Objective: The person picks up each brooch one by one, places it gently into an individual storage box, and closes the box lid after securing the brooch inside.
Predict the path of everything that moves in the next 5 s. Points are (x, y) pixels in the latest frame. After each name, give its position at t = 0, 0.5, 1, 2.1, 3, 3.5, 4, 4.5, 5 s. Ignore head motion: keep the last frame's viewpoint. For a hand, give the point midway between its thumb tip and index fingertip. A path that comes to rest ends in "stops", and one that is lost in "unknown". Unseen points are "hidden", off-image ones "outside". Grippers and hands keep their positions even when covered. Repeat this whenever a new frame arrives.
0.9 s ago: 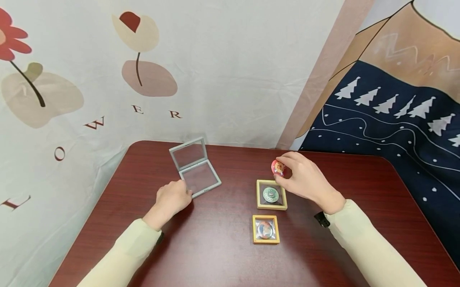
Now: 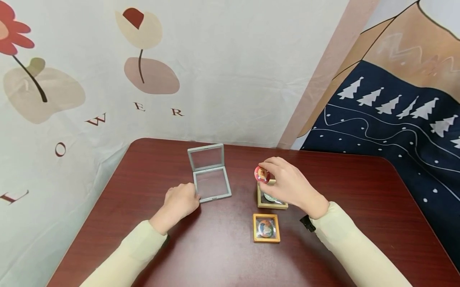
gray hinged display box: (211, 177) (217, 182) (222, 186) (225, 189) (225, 189) (225, 190) (225, 190) (224, 195) (223, 196)
round red brooch: (262, 175) (252, 180) (241, 181) (226, 196) stops
left hand: (188, 201) (193, 205) (196, 208) stops
right hand: (253, 175) (243, 179) (232, 182) (219, 199) (218, 182) (227, 163) (230, 167) (232, 180) (232, 201)

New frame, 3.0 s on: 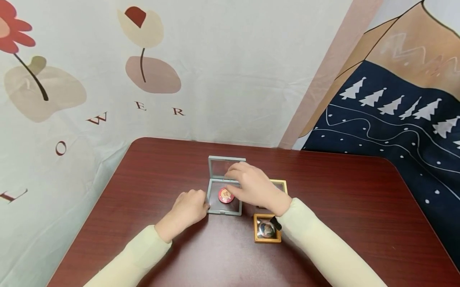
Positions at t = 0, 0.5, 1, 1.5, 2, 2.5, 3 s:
right hand: (219, 182) (228, 163) (232, 167) (233, 180) (233, 200) (234, 210) (234, 212)

